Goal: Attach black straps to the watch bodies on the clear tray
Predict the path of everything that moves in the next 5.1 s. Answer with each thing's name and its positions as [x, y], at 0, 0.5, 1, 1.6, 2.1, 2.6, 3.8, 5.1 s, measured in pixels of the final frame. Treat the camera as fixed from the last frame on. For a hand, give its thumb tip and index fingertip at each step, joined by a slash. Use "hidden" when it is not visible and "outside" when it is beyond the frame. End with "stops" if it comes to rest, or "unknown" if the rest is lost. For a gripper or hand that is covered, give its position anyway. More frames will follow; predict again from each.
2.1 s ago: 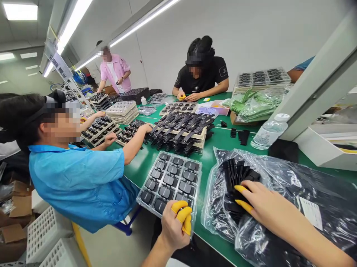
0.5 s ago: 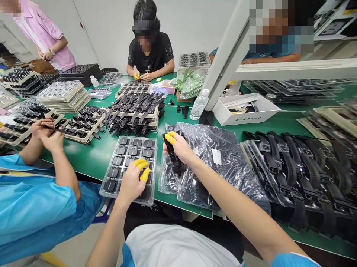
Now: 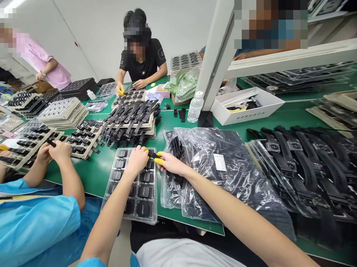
black square watch body: [150, 154] [151, 147] [157, 151] [157, 150] [160, 148] [156, 148] [157, 150] [159, 151]
black watch strap: [157, 157] [160, 152] [164, 160] [167, 159] [167, 154] [168, 153] hidden hidden
left hand: [147, 156]/[148, 157] [150, 148]/[152, 144] [153, 155]/[163, 146] [154, 152]/[161, 145] [158, 152]/[163, 145] [160, 151]/[158, 146] [155, 153]/[162, 146] [157, 153]/[163, 147]
right hand: [152, 162]/[157, 161] [155, 153]/[159, 155] [157, 156]/[159, 157] [160, 152]/[162, 154] [162, 150]/[166, 152] [162, 145]/[164, 150] [158, 155]/[161, 156] [161, 153]/[163, 153]

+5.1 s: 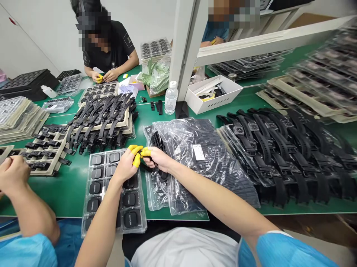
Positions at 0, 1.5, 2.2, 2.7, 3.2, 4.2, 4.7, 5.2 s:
black square watch body: [138, 154] [139, 153] [139, 154] [139, 155] [134, 149] [128, 153] stops
black watch strap: hidden [144, 171] [144, 171] [145, 173] hidden hidden [111, 149] [111, 149]
black watch strap: hidden [146, 156] [146, 157] [146, 157] [141, 150] [142, 156] stops
left hand: [137, 156]/[143, 147] [138, 156]/[144, 149] [138, 156]/[144, 148] [139, 157]/[144, 150] [130, 151]/[131, 140] [119, 162]/[120, 154] [165, 180]/[173, 169] [204, 154]/[209, 139]
right hand: [141, 155]/[144, 154] [142, 155]/[145, 154] [142, 153]/[145, 153] [142, 156]/[144, 155] [137, 152]/[141, 155] [153, 144]/[153, 135] [149, 142]/[151, 134] [147, 138]/[149, 130]

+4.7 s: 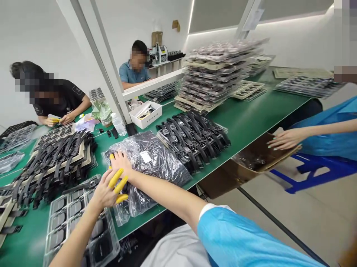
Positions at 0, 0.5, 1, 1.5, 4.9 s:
left hand: [126, 194]/[128, 180] [149, 160]/[149, 148] [147, 153]/[144, 143] [154, 152]/[151, 141] [160, 164]/[166, 167]
right hand: [110, 167]/[110, 160] [107, 164]/[108, 157] [108, 168]/[112, 158] [108, 173]/[111, 168] [135, 141]/[132, 140]

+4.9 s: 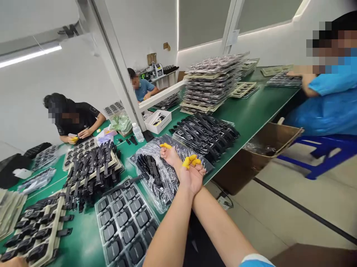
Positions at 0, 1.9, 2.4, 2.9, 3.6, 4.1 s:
right hand: [160, 143]/[157, 143] [139, 159]/[139, 159] [146, 165]/[143, 166] [142, 164]/[140, 165] [143, 173]/[139, 167] [141, 172]/[138, 169]

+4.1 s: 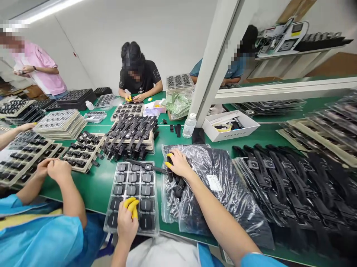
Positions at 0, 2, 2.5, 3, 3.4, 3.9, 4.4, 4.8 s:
black watch strap: hidden hidden hidden [175, 162] [180, 164] [180, 158] [180, 157] [175, 158]
right hand: [168, 163]/[167, 158] [169, 160]/[169, 158] [168, 161]/[168, 160] [173, 156]/[175, 154] [179, 154]/[181, 153] [177, 153]/[175, 154] [176, 153]/[174, 155] [172, 156]/[170, 157]

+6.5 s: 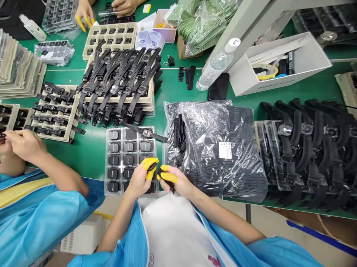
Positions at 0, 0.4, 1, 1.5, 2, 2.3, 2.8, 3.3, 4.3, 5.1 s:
black square watch body: [152, 167] [156, 167] [156, 167] [150, 170] [126, 158] [132, 158] [156, 168] [154, 169] [145, 167] [126, 134]
black watch strap: [167, 180] [168, 179] [168, 177] [167, 178] [145, 169] [152, 176] hidden hidden hidden [114, 129]
black watch strap: hidden hidden hidden hidden [170, 182] [167, 172] [164, 176] [160, 173] [160, 170] [143, 137]
left hand: [150, 172]/[159, 162] [153, 171]/[162, 162] [154, 172]/[161, 160] [155, 172]/[154, 164] [129, 157]/[126, 156] [138, 157]/[137, 154] [150, 173]/[161, 162] [152, 174]/[160, 162] [138, 171]/[145, 159] [116, 131]/[117, 129]
right hand: [161, 173]/[160, 177] [160, 170]/[162, 177] [160, 167]/[164, 174] [160, 168]/[160, 173] [158, 174]/[160, 182] [160, 175]/[164, 177] [155, 172]/[158, 175] [156, 171]/[160, 172] [153, 173]/[155, 175] [151, 140]/[150, 134]

